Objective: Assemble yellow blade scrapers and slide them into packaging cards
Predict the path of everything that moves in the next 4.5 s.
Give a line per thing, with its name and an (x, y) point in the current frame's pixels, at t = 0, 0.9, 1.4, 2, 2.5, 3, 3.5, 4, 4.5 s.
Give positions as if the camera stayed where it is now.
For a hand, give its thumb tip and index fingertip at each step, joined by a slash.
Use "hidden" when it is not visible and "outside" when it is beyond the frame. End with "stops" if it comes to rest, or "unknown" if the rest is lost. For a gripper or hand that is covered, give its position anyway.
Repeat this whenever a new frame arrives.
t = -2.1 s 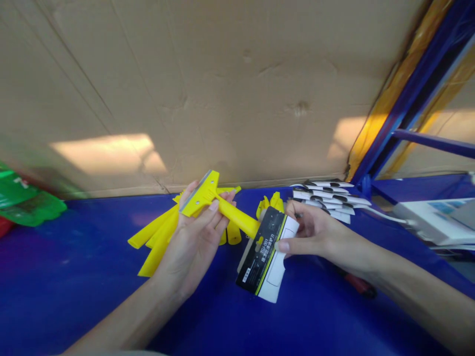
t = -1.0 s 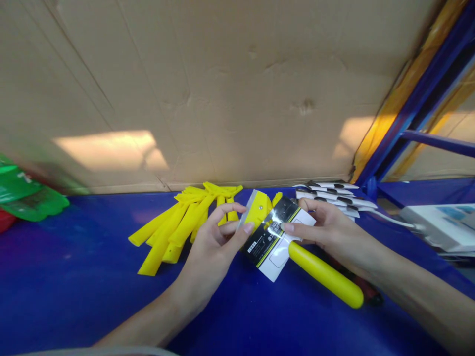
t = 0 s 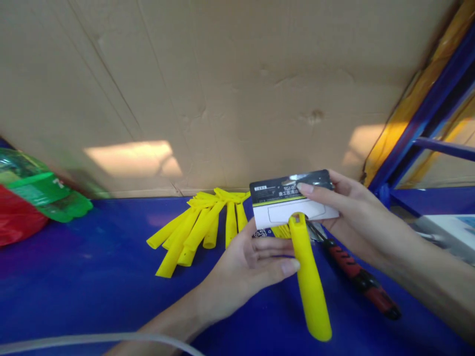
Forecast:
assembled yellow blade scraper: (305, 257) (197, 240) (111, 235) (120, 240) (140, 228) (128, 237) (114, 248) stops
black and white packaging card: (293, 199) (236, 202) (154, 203) (139, 225) (156, 220) (155, 215) (147, 215) stops
left hand: (297, 263)/(285, 222) (213, 253)/(223, 224) (123, 240)/(133, 225) (123, 244)/(137, 237) (148, 231)/(146, 220) (150, 228)/(143, 221) (226, 205)/(223, 201) (236, 239)/(246, 232) (247, 235)/(243, 236)
right hand: (293, 186)/(303, 184) (239, 195)/(252, 183) (163, 197)/(158, 197) (144, 229)/(149, 233) (143, 229)/(143, 234) (168, 226)/(168, 233) (263, 220)/(263, 231) (309, 217)/(305, 224) (318, 232)/(321, 233)

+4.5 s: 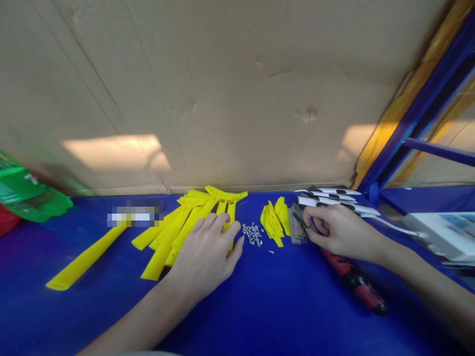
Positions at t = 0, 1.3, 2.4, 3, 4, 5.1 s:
yellow scraper handle: (231, 216) (232, 212) (242, 252) (243, 251) (239, 255) (234, 243)
left hand: (240, 235)/(236, 235) (242, 199)/(238, 189) (263, 244)/(261, 234) (263, 244)/(255, 230) (261, 237)/(259, 232) (251, 238)/(253, 216)
right hand: (312, 231)/(314, 232) (302, 210)/(307, 221) (315, 220)/(310, 218) (319, 230)/(311, 225) (284, 217)/(289, 216) (271, 220)/(285, 214)

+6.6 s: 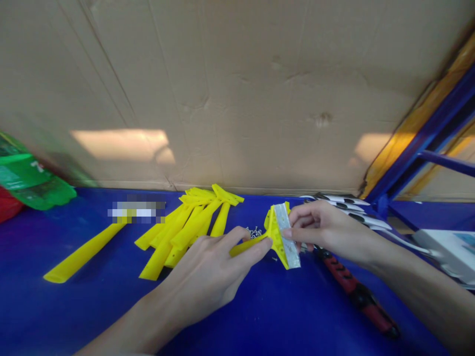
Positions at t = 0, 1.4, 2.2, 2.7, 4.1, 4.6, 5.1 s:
yellow scraper handle: (241, 249) (232, 246) (238, 251) (230, 241) (244, 276) (250, 284) (251, 279)
metal scraper blade: (286, 235) (271, 239) (272, 244) (263, 229) (286, 276) (294, 286) (299, 280)
yellow clamp plate: hidden hidden (296, 220) (279, 215) (298, 251) (305, 258) (303, 258)
left hand: (248, 255)/(270, 243) (223, 253)/(265, 247) (230, 260)/(271, 253) (226, 247)/(264, 235) (239, 287)/(286, 287) (243, 291)/(288, 295) (254, 288)/(282, 288)
right hand: (272, 242)/(287, 239) (295, 223)/(292, 222) (301, 226)/(291, 214) (290, 228)/(277, 216) (302, 267)/(299, 255) (308, 266)/(305, 265) (305, 256)/(302, 260)

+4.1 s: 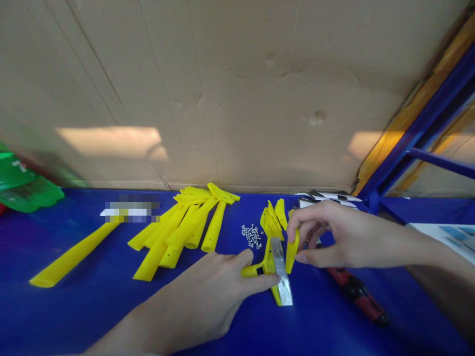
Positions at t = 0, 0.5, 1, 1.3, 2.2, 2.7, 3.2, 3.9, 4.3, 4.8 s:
yellow scraper handle: (240, 274) (246, 282) (247, 277) (246, 283) stops
metal scraper blade: (281, 272) (289, 281) (294, 275) (296, 280) (296, 280) (292, 278) (295, 285) (307, 259) (291, 264) (288, 278)
yellow clamp plate: (292, 247) (300, 253) (298, 254) (301, 239) (270, 257) (250, 219) (259, 241) (255, 238) stops
left hand: (235, 285)/(282, 282) (240, 289)/(284, 290) (250, 285)/(278, 284) (253, 288)/(271, 268) (263, 258)/(253, 263) (242, 232)/(242, 232) (243, 250)/(247, 250) (237, 247)/(239, 243) stops
right hand: (297, 262)/(293, 251) (303, 261)/(300, 261) (300, 251)/(296, 256) (305, 235)/(292, 230) (276, 261)/(281, 262) (306, 276)/(288, 262) (302, 290)/(299, 294) (308, 270)/(301, 267) (282, 258)/(291, 231) (280, 266)/(283, 244)

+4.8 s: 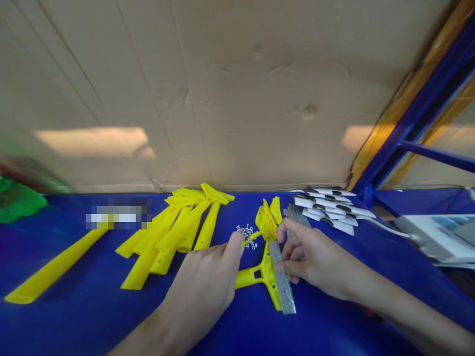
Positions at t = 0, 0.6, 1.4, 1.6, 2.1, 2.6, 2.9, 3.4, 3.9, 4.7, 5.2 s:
yellow scraper handle: (240, 280) (240, 280) (240, 280) (240, 280) (240, 280) (240, 280) (240, 280) (240, 280) (240, 280) (229, 303) (240, 297)
metal scraper blade: (283, 278) (283, 282) (284, 288) (283, 289) (281, 289) (281, 290) (282, 292) (285, 303) (288, 315) (280, 305) (282, 301)
yellow clamp plate: (251, 238) (252, 243) (254, 245) (257, 249) (260, 266) (263, 268) (265, 264) (276, 271) (276, 285) (289, 267) (319, 269)
left hand: (229, 250)/(236, 243) (231, 253)/(240, 250) (240, 251)/(248, 257) (249, 253)/(255, 254) (259, 289)/(260, 289) (270, 270)/(273, 258) (275, 264)/(270, 264) (271, 269)/(270, 271) (276, 289)/(262, 274) (240, 318)/(257, 288) (253, 317)/(278, 305)
right hand: (276, 266)/(278, 243) (277, 277)/(282, 273) (276, 298)/(270, 265) (275, 299)/(276, 265) (274, 301)/(271, 254) (276, 303)/(283, 263) (278, 306)/(290, 265) (282, 301)/(285, 257) (278, 305)/(264, 268) (280, 283)/(265, 236) (290, 241)/(294, 237)

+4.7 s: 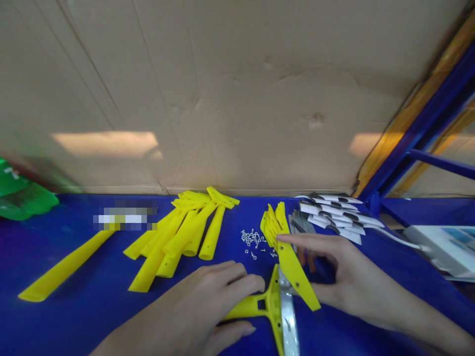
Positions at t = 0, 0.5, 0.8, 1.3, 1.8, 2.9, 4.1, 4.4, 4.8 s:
yellow scraper handle: (237, 310) (246, 303) (249, 305) (255, 306) (256, 303) (243, 297) (239, 284) (242, 285) (247, 288)
metal scraper blade: (288, 314) (288, 309) (288, 307) (290, 305) (287, 309) (282, 326) (290, 295) (294, 298) (297, 290)
yellow clamp plate: (297, 275) (328, 278) (330, 294) (313, 283) (296, 296) (285, 303) (280, 280) (284, 284) (284, 280)
left hand: (247, 325)/(264, 295) (259, 325)/(285, 314) (248, 308)/(287, 310) (264, 318)/(288, 313) (273, 317)/(279, 310) (253, 303)/(282, 302) (253, 298)/(272, 283) (257, 293)/(274, 275) (254, 301)/(279, 288)
right hand: (288, 291)/(273, 242) (298, 248)/(301, 245) (305, 265)/(285, 265) (300, 270)/(279, 266) (284, 268)/(284, 255) (264, 275)/(281, 261) (281, 261)/(277, 262) (273, 286)/(281, 285) (271, 278)/(296, 281)

